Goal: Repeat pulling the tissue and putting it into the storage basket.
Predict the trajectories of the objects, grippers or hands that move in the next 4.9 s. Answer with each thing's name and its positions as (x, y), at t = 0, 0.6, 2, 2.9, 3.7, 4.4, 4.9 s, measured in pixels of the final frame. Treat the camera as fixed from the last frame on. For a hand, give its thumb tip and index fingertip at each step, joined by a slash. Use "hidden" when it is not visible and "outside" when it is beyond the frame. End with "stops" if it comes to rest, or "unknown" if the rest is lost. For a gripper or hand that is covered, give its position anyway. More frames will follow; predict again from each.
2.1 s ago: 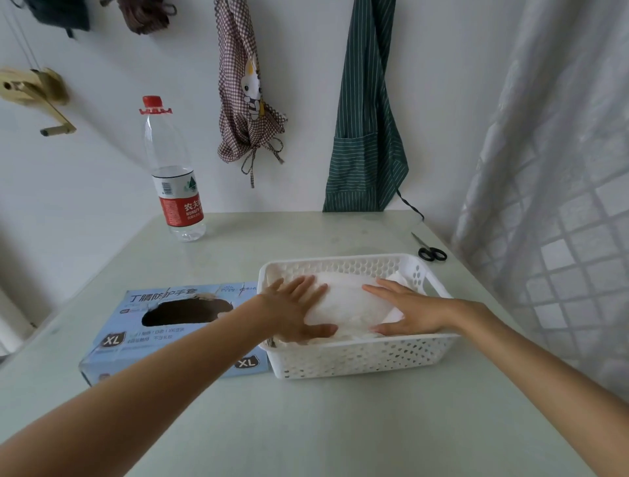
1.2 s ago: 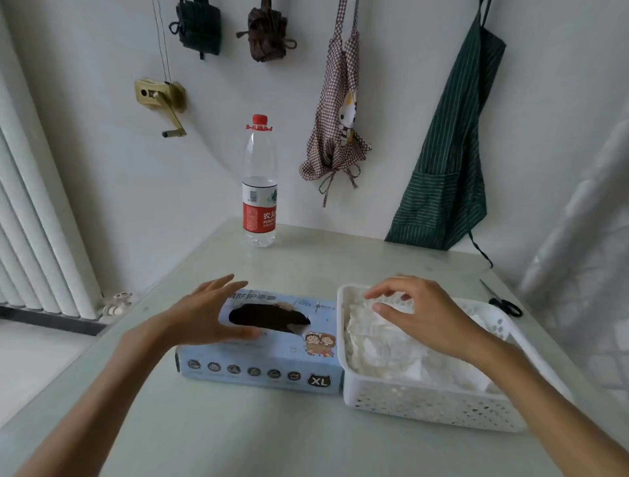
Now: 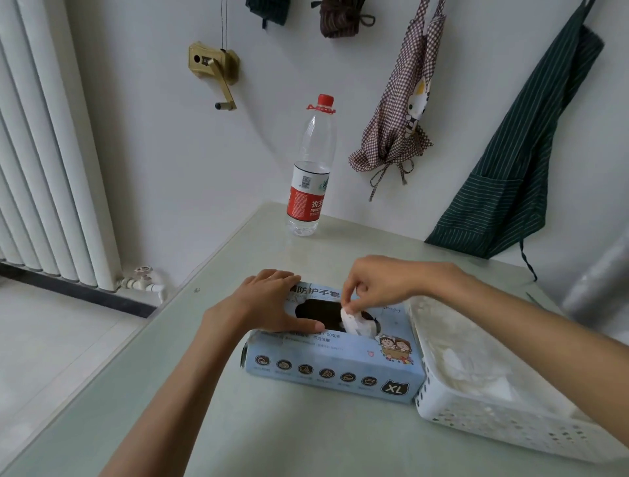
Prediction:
white disposable glove: (358, 323) (336, 304) (344, 266) (516, 289) (610, 284) (504, 342) (494, 355)
left hand: (323, 323)/(302, 271) (325, 279)/(320, 279) (317, 248)/(324, 246) (480, 233)/(468, 241) (532, 235)/(553, 253) (466, 280)/(453, 280) (490, 299)/(479, 287)
right hand: (341, 307)/(340, 308) (333, 284)/(333, 270) (372, 247)/(366, 250) (572, 248)/(552, 255) outside (574, 308)/(572, 331) (566, 327)/(564, 320)

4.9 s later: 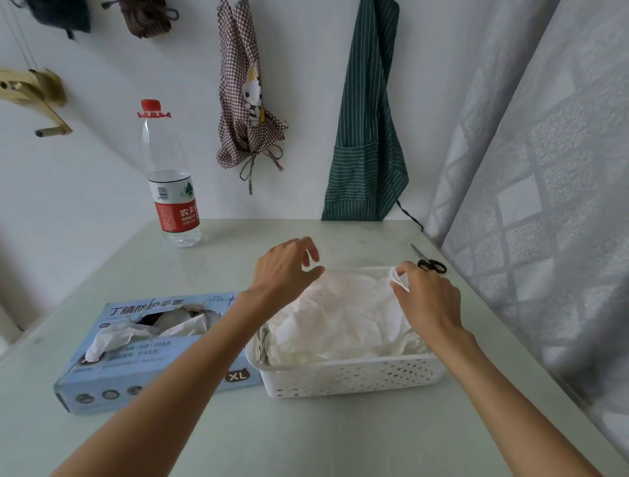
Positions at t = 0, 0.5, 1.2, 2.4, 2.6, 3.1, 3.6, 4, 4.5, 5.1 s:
white disposable glove: (344, 315) (354, 330) (363, 332) (343, 341) (350, 316) (349, 337) (323, 352) stops
white disposable glove: (143, 332) (143, 332) (143, 332) (143, 332) (143, 332) (143, 332) (143, 332) (143, 332) (140, 303) (158, 273)
left hand: (326, 265)/(317, 256) (332, 330)/(318, 326) (307, 325)/(299, 313) (310, 289)/(309, 289) (307, 304)/(301, 294) (326, 353)/(322, 298) (333, 350)/(334, 272) (229, 299)/(237, 269) (135, 363)/(146, 312) (178, 259)/(167, 207)
right hand: (396, 272)/(399, 265) (395, 275)/(398, 263) (397, 279)/(400, 263) (326, 301)/(319, 297) (315, 321)/(312, 307) (358, 353)/(358, 295) (362, 331)/(356, 285) (300, 295)/(291, 282) (171, 279)/(175, 283) (173, 221)/(179, 230)

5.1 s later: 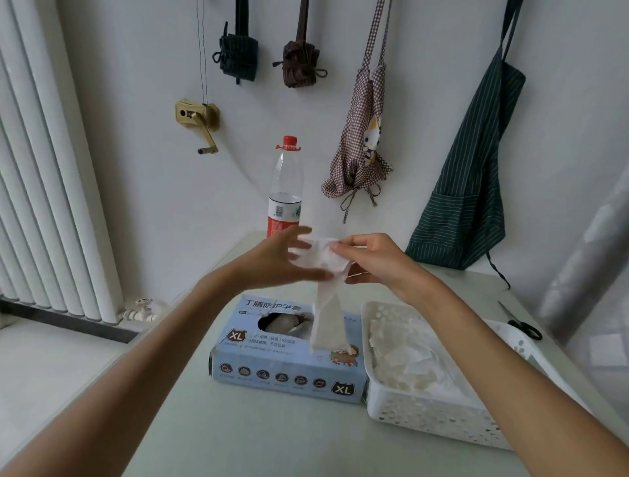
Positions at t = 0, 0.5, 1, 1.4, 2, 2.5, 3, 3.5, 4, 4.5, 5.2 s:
white disposable glove: (327, 285) (382, 303) (451, 309) (481, 309) (441, 327) (463, 312) (486, 282) (446, 353) (440, 362) (446, 363) (427, 361)
left hand: (332, 275)/(316, 230) (375, 255)/(370, 266) (421, 258)/(425, 272) (387, 259)/(397, 274) (412, 325)/(425, 293) (415, 268)/(412, 269) (409, 230)/(415, 235) (428, 309)/(414, 303) (432, 307)/(424, 293) (426, 387)/(407, 325) (270, 310)/(269, 292)
right hand: (329, 244)/(327, 251) (362, 306)/(400, 272) (426, 316)/(418, 291) (470, 301)/(472, 288) (454, 313)/(442, 290) (517, 274)/(503, 276) (550, 231)/(540, 236) (512, 323)/(511, 323) (502, 337)/(506, 319) (467, 388)/(471, 342) (378, 331)/(367, 314)

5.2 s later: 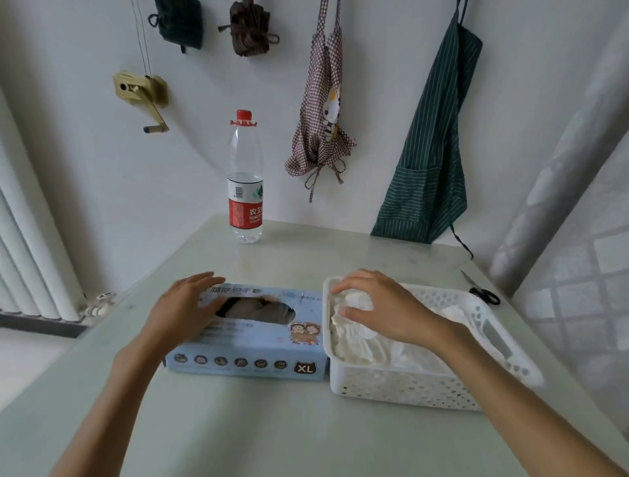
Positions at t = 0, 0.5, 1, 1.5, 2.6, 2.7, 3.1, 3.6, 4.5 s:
white disposable glove: (254, 309) (244, 310) (256, 299) (258, 300) (262, 281) (260, 275) (260, 245) (349, 237) (379, 267)
left hand: (227, 295)/(227, 277) (229, 332)/(216, 281) (227, 332)/(214, 282) (249, 281)/(252, 281) (254, 275)/(248, 274) (248, 261)/(245, 262) (230, 203)/(236, 209) (314, 195)/(318, 207) (365, 202)/(363, 215)
right hand: (336, 308)/(326, 291) (268, 314)/(272, 316) (267, 280)/(269, 279) (247, 282)/(260, 262) (277, 237)/(281, 236) (282, 225)/(287, 225) (291, 181)/(288, 183) (394, 155)/(385, 160) (455, 173)/(444, 178)

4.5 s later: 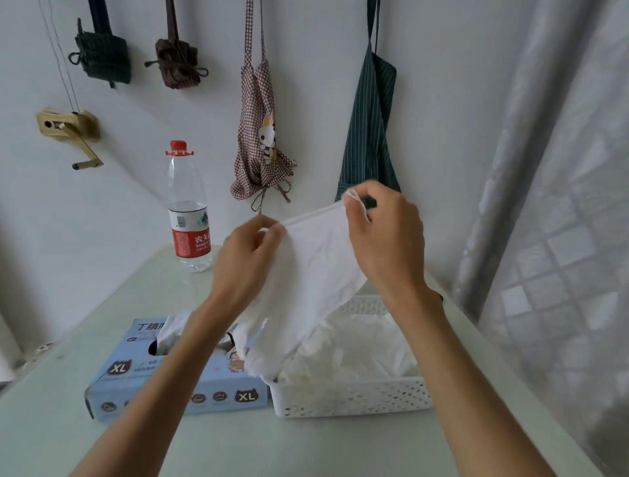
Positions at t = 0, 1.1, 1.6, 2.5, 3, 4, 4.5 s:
white disposable glove: (300, 285) (340, 341) (344, 346) stops
white disposable glove: (175, 331) (175, 331) (175, 331) (188, 333) (181, 303) (346, 252) (295, 274)
left hand: (282, 224)/(284, 236) (335, 364)/(333, 304) (330, 375)/(324, 315) (188, 306)/(182, 316) (179, 281)/(189, 287) (298, 237)/(303, 247) (278, 209)/(274, 210)
right hand: (354, 191)/(349, 196) (355, 353)/(357, 315) (363, 372)/(362, 323) (210, 307)/(227, 318) (220, 272)/(217, 259) (356, 195)/(367, 218) (351, 227)/(346, 249)

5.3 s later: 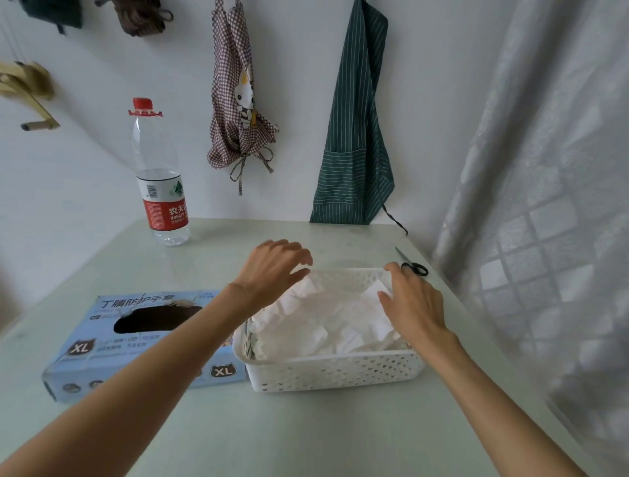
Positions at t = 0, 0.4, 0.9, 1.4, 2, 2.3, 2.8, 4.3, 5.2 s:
white disposable glove: hidden hidden hidden hidden hidden hidden (154, 314) (147, 286) (219, 253)
left hand: (313, 264)/(313, 254) (300, 345)/(303, 295) (296, 326)/(289, 283) (151, 318)/(121, 290) (153, 349)/(119, 298) (154, 350)/(117, 299) (153, 353)/(118, 300) (151, 351)/(125, 299) (183, 238)/(187, 229)
right hand: (381, 281)/(387, 263) (341, 342)/(347, 300) (347, 321)/(351, 275) (211, 302)/(201, 297) (137, 323)/(161, 352) (136, 315)/(150, 360) (164, 255)/(151, 294) (131, 228)/(148, 227) (226, 183)/(226, 189)

